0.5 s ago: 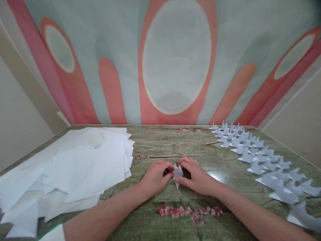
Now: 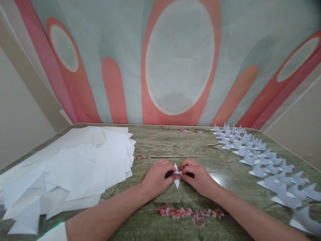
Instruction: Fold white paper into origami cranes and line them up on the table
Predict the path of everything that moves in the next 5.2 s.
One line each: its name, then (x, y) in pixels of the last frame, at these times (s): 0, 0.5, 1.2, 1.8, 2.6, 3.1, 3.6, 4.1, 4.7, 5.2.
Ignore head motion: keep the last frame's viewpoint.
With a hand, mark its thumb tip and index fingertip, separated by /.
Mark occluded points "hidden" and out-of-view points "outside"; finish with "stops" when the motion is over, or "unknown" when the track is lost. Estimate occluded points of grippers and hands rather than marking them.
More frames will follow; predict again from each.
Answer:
white origami crane: (177, 175) (174, 175) (175, 176) (175, 175) (175, 174) (175, 175) (175, 175) (175, 172) (179, 166) (179, 165)
left hand: (179, 177)/(177, 176) (177, 176)/(178, 177) (177, 174)/(179, 177) (178, 172)/(179, 175) (176, 172)/(175, 176) (176, 172)/(174, 176) (176, 173)/(172, 178) (175, 170)/(170, 174) (177, 174)/(179, 168) (176, 175)/(179, 168)
right hand: (179, 176)/(181, 179) (179, 174)/(177, 175) (180, 173)/(179, 175) (181, 170)/(182, 173) (178, 174)/(179, 176) (178, 174)/(181, 177) (180, 174)/(182, 179) (181, 170)/(182, 174) (185, 164)/(184, 164) (184, 170)/(182, 169)

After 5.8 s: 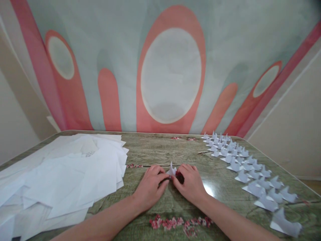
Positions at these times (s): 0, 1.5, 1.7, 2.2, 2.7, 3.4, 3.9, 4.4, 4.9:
white origami crane: (172, 171) (196, 134) stops
small white paper square: hidden hidden hidden hidden hidden (97, 192) (104, 188) (109, 177) (170, 182)
left hand: (167, 182)/(172, 179) (164, 181)/(170, 181) (164, 181)/(170, 181) (164, 182)/(170, 181) (147, 193)/(152, 176) (103, 200)/(109, 180) (101, 196)/(111, 182) (108, 178)/(116, 167) (165, 189)/(172, 187)
right hand: (175, 177)/(178, 178) (195, 137)/(199, 136) (196, 136)/(200, 134) (177, 162)/(177, 162) (170, 195)/(169, 200) (169, 196)/(172, 202) (170, 195)/(172, 198) (171, 194)/(171, 193) (179, 184)/(174, 184)

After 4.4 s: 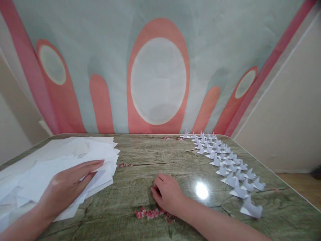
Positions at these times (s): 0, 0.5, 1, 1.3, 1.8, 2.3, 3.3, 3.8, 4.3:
small white paper square: (97, 175) (154, 178) (152, 174) (153, 177) (156, 178) stops
left hand: (96, 176)/(104, 166) (149, 183)/(155, 181) (146, 183)/(151, 181) (146, 186)/(152, 183) (148, 181)/(152, 180) (148, 184)/(153, 177) (147, 187)/(157, 179) (147, 188)/(157, 180) (150, 189)/(157, 181)
right hand: (156, 188)/(156, 188) (162, 179)/(157, 179) (159, 184)/(154, 183) (158, 187)/(152, 186) (161, 176)/(165, 185) (164, 175)/(167, 182) (165, 175)/(168, 180) stops

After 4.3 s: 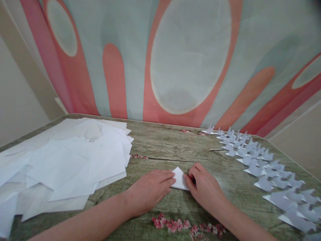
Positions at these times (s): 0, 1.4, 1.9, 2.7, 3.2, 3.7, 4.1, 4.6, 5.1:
left hand: (170, 192)/(178, 183) (173, 203)/(178, 183) (172, 204)/(177, 184) (174, 204)/(178, 183) (174, 205)/(180, 186) (174, 206)/(179, 189) (165, 205)/(164, 189) (163, 203)/(160, 191) (169, 193)/(170, 176)
right hand: (187, 175)/(191, 182) (187, 200)/(177, 186) (187, 201)/(177, 188) (206, 204)/(196, 194) (202, 202)/(190, 190) (193, 203)/(184, 189) (193, 204)/(184, 189) (205, 200)/(195, 192) (191, 195)/(189, 181)

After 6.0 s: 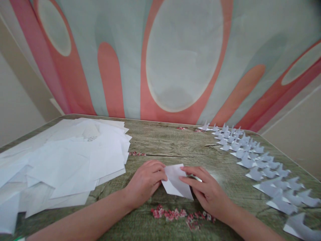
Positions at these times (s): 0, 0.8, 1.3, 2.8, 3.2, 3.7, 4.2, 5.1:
small white paper square: (176, 180) (177, 175) (175, 173) (176, 170) (175, 172) (176, 170) (177, 171) (179, 171)
left hand: (163, 177)/(168, 183) (165, 182)/(168, 184) (165, 176)/(166, 179) (166, 180)/(174, 172) (165, 174)/(170, 169) (165, 178)/(171, 169) (166, 176)/(174, 175) (177, 188)/(179, 173)
right hand: (196, 184)/(180, 180) (193, 181)/(184, 179) (191, 180)/(190, 184) (185, 169)/(187, 176) stops

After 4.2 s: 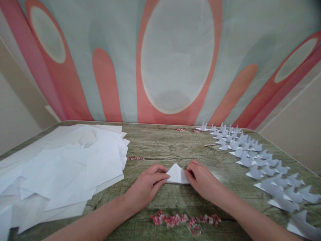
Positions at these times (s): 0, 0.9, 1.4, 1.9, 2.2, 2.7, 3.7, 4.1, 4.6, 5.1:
left hand: (165, 180)/(173, 179) (177, 193)/(178, 176) (174, 183)/(179, 175) (173, 184)/(179, 174) (172, 182)/(179, 177) (173, 181)/(179, 177) (179, 192)/(182, 174) unknown
right hand: (188, 171)/(189, 177) (187, 171)/(188, 177) (188, 171)/(189, 177) (189, 171)/(190, 177) (189, 171)/(191, 177) (190, 171)/(191, 176) (189, 171)/(190, 177) (189, 170)/(190, 175) (185, 172)/(176, 168) (185, 171)/(176, 168)

